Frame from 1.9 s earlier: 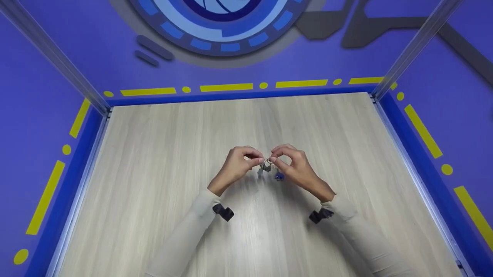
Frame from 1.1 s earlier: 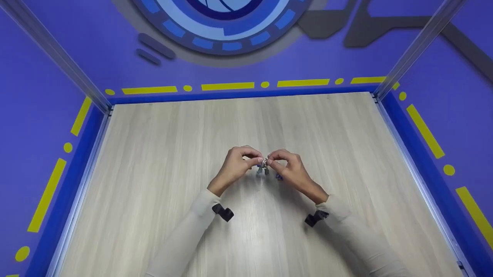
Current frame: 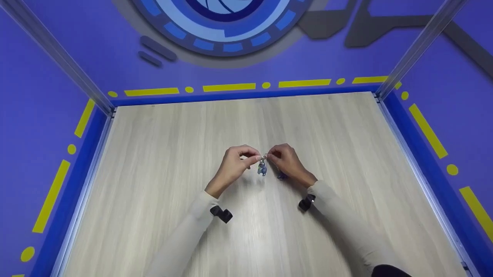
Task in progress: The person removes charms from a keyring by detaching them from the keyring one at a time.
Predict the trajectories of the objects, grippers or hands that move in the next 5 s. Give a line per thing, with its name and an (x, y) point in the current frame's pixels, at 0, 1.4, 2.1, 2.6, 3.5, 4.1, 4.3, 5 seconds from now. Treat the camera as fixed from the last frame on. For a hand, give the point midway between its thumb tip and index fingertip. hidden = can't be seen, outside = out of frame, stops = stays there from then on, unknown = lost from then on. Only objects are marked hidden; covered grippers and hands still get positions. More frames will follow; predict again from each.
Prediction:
left hand: (263, 160) (267, 163) (265, 164) (265, 165) (264, 172) (263, 166) stops
right hand: (271, 158) (268, 167) (272, 168) (268, 173) (269, 167) (273, 163) (272, 163) (269, 166)

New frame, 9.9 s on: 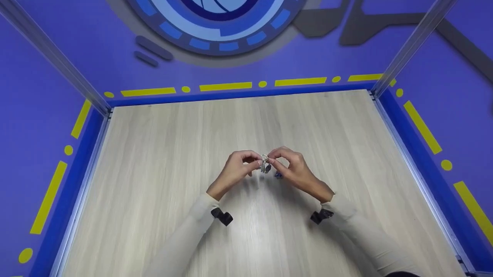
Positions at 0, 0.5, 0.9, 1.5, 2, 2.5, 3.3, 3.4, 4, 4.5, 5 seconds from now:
metal keyring with yellow-green charm: (263, 164) (264, 164) (263, 164) (260, 165) (261, 166) (262, 165) (260, 167) (259, 168) (251, 170) stops
blue elephant charm: (268, 168) (266, 168) (268, 168) (267, 169) (266, 171) (264, 172) (266, 176) (269, 177) (286, 182) (290, 178) (290, 170)
left hand: (265, 165) (266, 164) (263, 165) (262, 165) (262, 164) (262, 164) (261, 164) (260, 164) (252, 167) stops
right hand: (271, 164) (272, 163) (275, 164) (269, 165) (271, 166) (271, 168) (273, 173) (276, 174) (297, 179) (298, 168) (292, 159)

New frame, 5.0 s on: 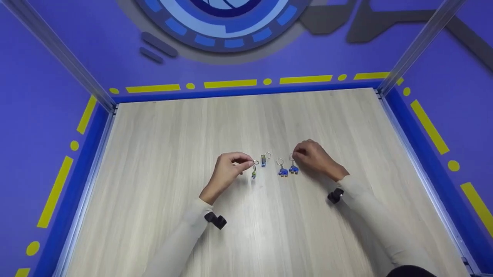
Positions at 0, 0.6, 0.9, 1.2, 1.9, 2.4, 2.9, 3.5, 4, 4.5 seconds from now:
metal keyring with yellow-green charm: (255, 168) (258, 167) (258, 167) (260, 167) (264, 168) stops
left hand: (256, 166) (258, 165) (259, 164) (261, 164) (265, 165) (266, 165) (265, 164) (264, 163) (263, 164) (262, 167)
right hand: (296, 158) (293, 157) (290, 159) (285, 162) (269, 166) (267, 168) (273, 166) stops

